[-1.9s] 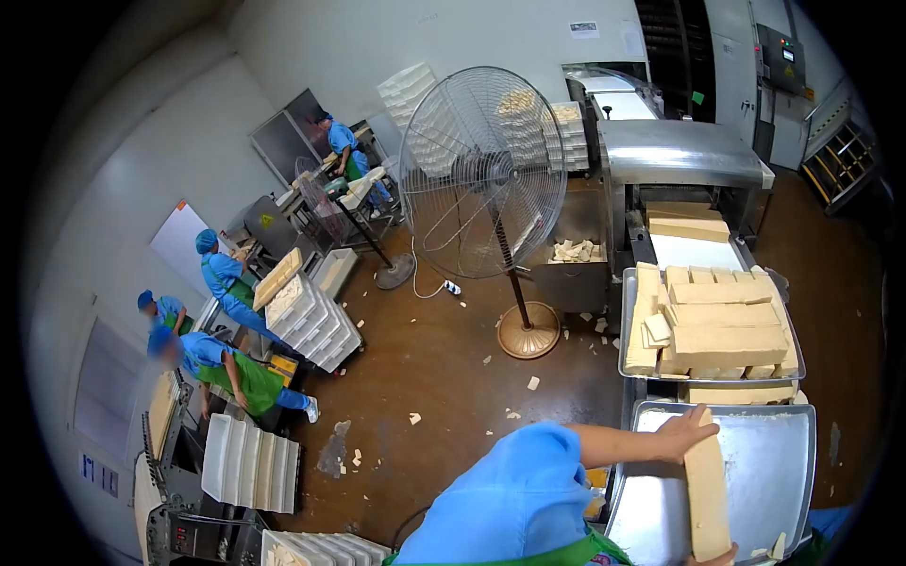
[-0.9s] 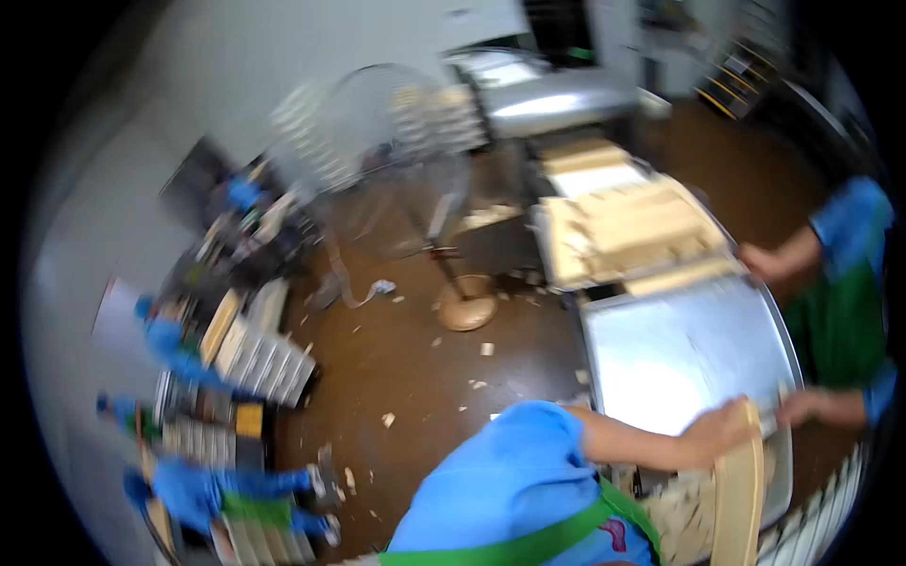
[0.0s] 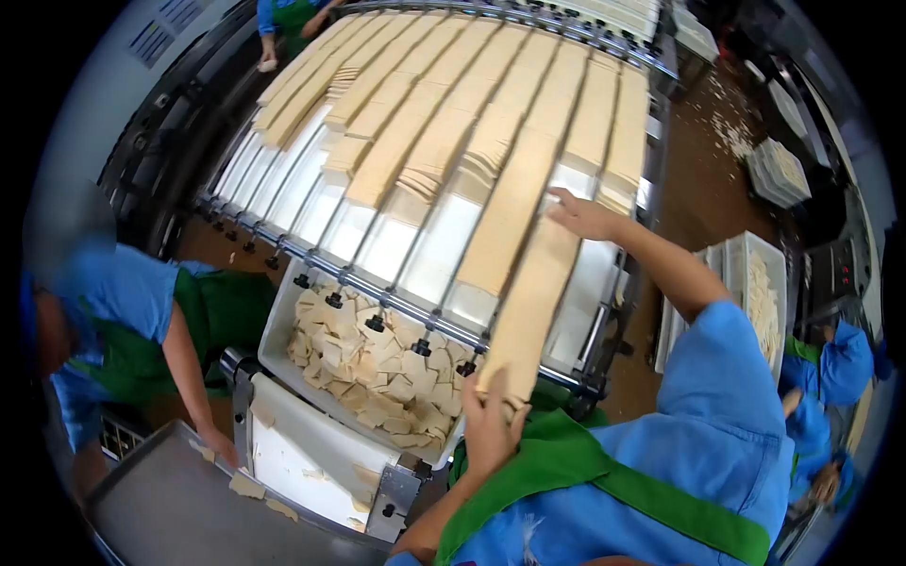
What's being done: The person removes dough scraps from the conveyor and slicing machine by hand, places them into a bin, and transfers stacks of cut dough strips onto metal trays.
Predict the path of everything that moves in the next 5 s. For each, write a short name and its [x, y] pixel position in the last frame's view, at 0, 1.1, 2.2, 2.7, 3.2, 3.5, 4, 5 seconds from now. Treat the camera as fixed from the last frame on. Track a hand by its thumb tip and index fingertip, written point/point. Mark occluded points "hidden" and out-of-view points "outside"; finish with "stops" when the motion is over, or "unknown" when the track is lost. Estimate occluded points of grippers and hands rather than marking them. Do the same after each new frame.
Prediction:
metal tray: [198, 521] outside outside outside [618, 561] [642, 530] [645, 526] [603, 553]
left hand: [519, 409]/[495, 370] [343, 558]/[336, 546] outside [582, 561]/[568, 563] [642, 517]/[634, 513] [687, 497]/[684, 489] [699, 500]/[693, 494] [663, 525]/[655, 519]
right hand: [549, 225]/[551, 193] [321, 510]/[318, 497] outside outside outside outside outside [410, 557]/[406, 557]

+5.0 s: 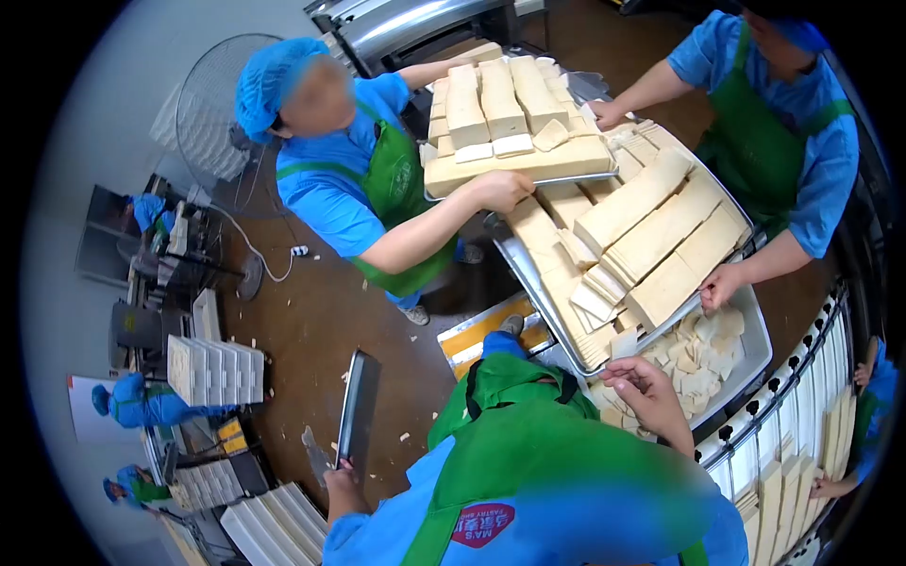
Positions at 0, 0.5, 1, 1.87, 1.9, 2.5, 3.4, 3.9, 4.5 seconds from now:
metal tray: [354, 410] [355, 410] [352, 371] [571, 190] [571, 190] [571, 190] hidden hidden hidden
long stack of dough slices: [689, 265] [689, 265] [689, 265] [689, 265] [689, 265] [688, 269] [672, 265] [736, 433] [710, 491]
left hand: [332, 463]/[344, 459] [341, 456]/[342, 445] [322, 367]/[332, 358] [602, 270]/[604, 286] [601, 270]/[603, 286] [627, 331]/[614, 294] [680, 319]/[660, 310] [711, 423]/[742, 396] [710, 483]/[742, 473]
right hand: [615, 384]/[608, 369] [611, 368]/[605, 354] [637, 357]/[639, 346] [676, 318]/[679, 314] [678, 316]/[681, 312] [718, 222]/[741, 219] [716, 228]/[736, 231] [763, 485]/[756, 499] [737, 532]/[724, 537]

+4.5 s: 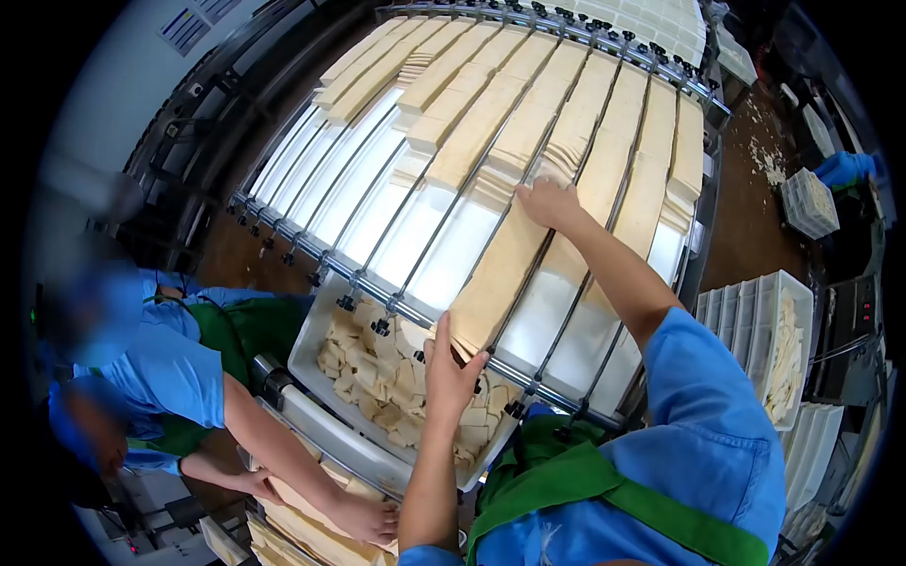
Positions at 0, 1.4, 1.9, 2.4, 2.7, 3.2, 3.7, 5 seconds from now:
long stack of dough slices: [498, 276] [535, 228] [558, 158] [558, 158] [558, 158] hidden hidden hidden
long stack of dough slices: [321, 533] [321, 533] [321, 533] [321, 533] [317, 534] [312, 525] [376, 374] [462, 228]
small dough scraps: hidden [453, 309] [412, 354] hidden hidden hidden hidden hidden
left hand: [482, 355]/[445, 312] [496, 305]/[476, 294] [425, 373]/[399, 367] [378, 559]/outside [378, 563]/outside [367, 555]/[344, 565] [371, 454]/[326, 431] [393, 338]/[374, 308]
right hand: [520, 186]/[537, 186] [571, 162]/[566, 153] [438, 272]/[434, 253] [317, 489]/[298, 474] [273, 515]/[255, 493] [268, 497]/[261, 471] [396, 270]/[435, 250] [474, 302]/[465, 276]

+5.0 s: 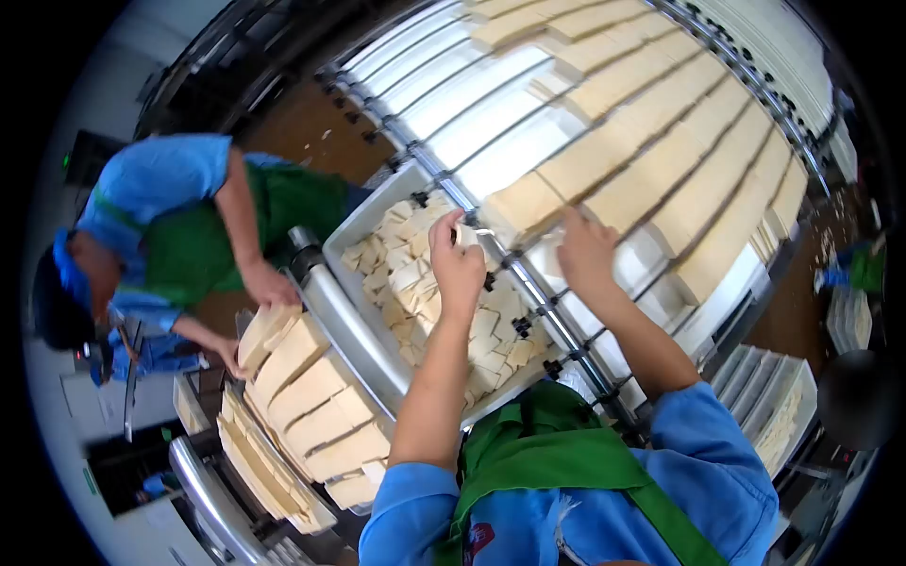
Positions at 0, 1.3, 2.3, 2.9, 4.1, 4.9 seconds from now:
long stack of dough slices: hidden [362, 487] [390, 476] [373, 484] [731, 304] [749, 281]
small dough scraps: hidden [370, 473] [431, 423] hidden hidden hidden
left hand: [466, 252]/[457, 214] [370, 484]/[351, 474] [328, 498]/[315, 494] [365, 506]/[334, 488] [680, 375]/[682, 334] [534, 351]/[520, 332]
right hand: [556, 248]/[558, 219] [380, 476]/[380, 464] [439, 448]/[434, 427] [421, 485]/[396, 457] [757, 221]/[763, 229] [621, 321]/[619, 301]

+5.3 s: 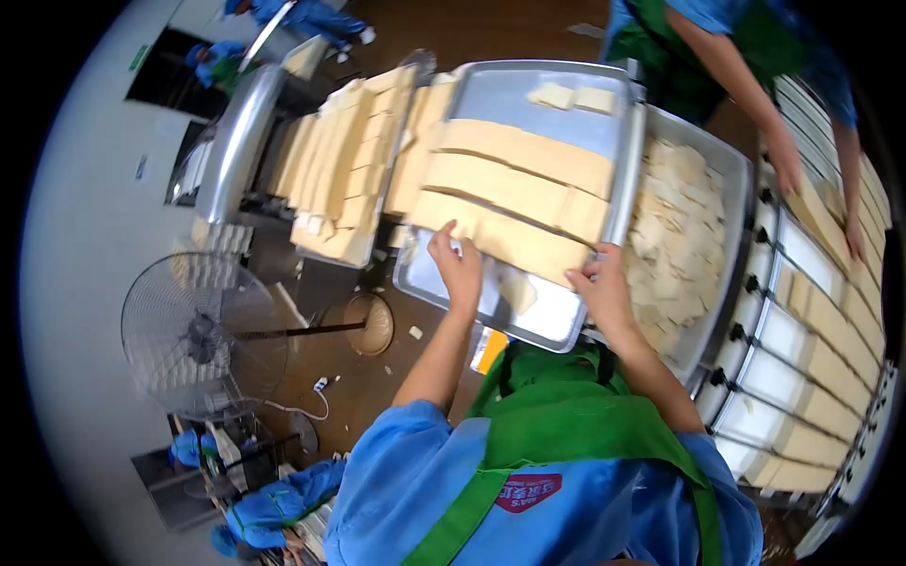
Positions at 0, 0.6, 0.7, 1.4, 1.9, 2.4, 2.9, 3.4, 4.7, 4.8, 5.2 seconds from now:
long stack of dough slices: [498, 238] [504, 241] [504, 244] [548, 253] [796, 229] [800, 246] [818, 311] hidden hidden hidden hidden
long stack of dough slices: [512, 195] [512, 195] [512, 195] [512, 195] [512, 195] [512, 195] [512, 195] [512, 195] [517, 211] [523, 215] [509, 210]
left hand: [467, 241]/[455, 222] [443, 212]/[432, 182] [445, 231]/[437, 183] [477, 245]/[470, 196] [776, 228]/[791, 182] [782, 235]/[794, 212] [783, 236]/[786, 214] [600, 233]/[596, 207] [443, 211]/[447, 159] [445, 213]/[451, 159] [459, 214]/[456, 172]
right hand: [576, 273]/[604, 250] [583, 277]/[610, 240] [544, 283]/[573, 241] [629, 290]/[637, 253] [839, 258]/[847, 270] [842, 269]/[843, 285] [784, 406]/[796, 401] [747, 367]/[757, 358] [597, 250]/[611, 222] [613, 247]/[630, 222] [564, 243]/[575, 210]

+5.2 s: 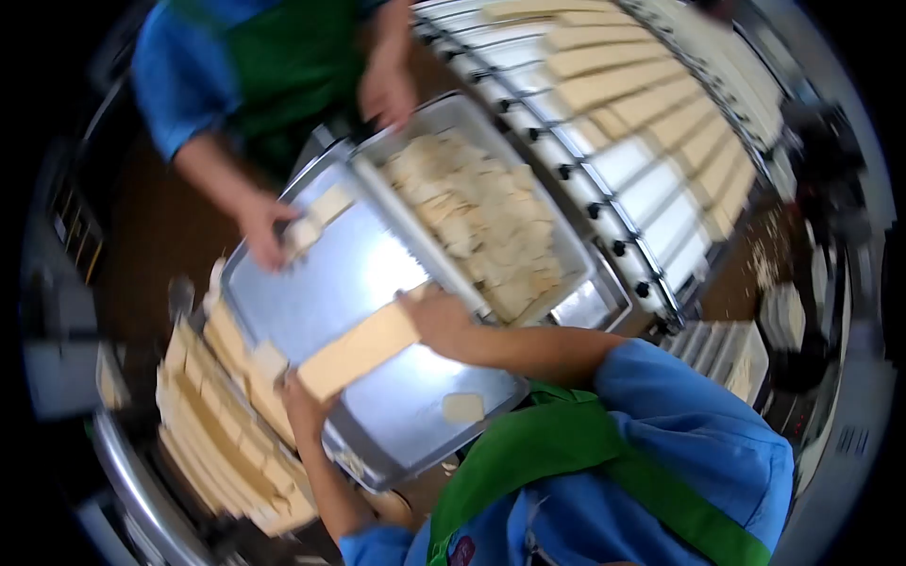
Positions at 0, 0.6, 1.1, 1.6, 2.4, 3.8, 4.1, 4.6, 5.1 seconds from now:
metal tray: [371, 318] [371, 318] [371, 318] [366, 345] outside [462, 563] [481, 537] [526, 520] hidden
metal tray: [229, 432] [229, 432] [229, 432] [229, 432] [229, 432] [304, 441] [377, 357] [363, 357] [345, 375]
long stack of dough slices: [361, 348] [618, 209] [658, 187] hidden hidden hidden hidden hidden hidden
left hand: [336, 393]/[297, 368] [585, 269]/[574, 220] [631, 219]/[637, 190] [413, 442]/[411, 463] outside outside/[524, 565] [545, 543]/[538, 541] [559, 535]/[549, 531] [435, 511]/[420, 522]
right hand: [422, 324]/[401, 293] [662, 175]/[667, 161] [656, 151]/[665, 134] [443, 307]/[443, 289] outside [458, 393]/[413, 379] [532, 331]/[494, 321] [485, 342]/[503, 333] [379, 298]/[368, 273]

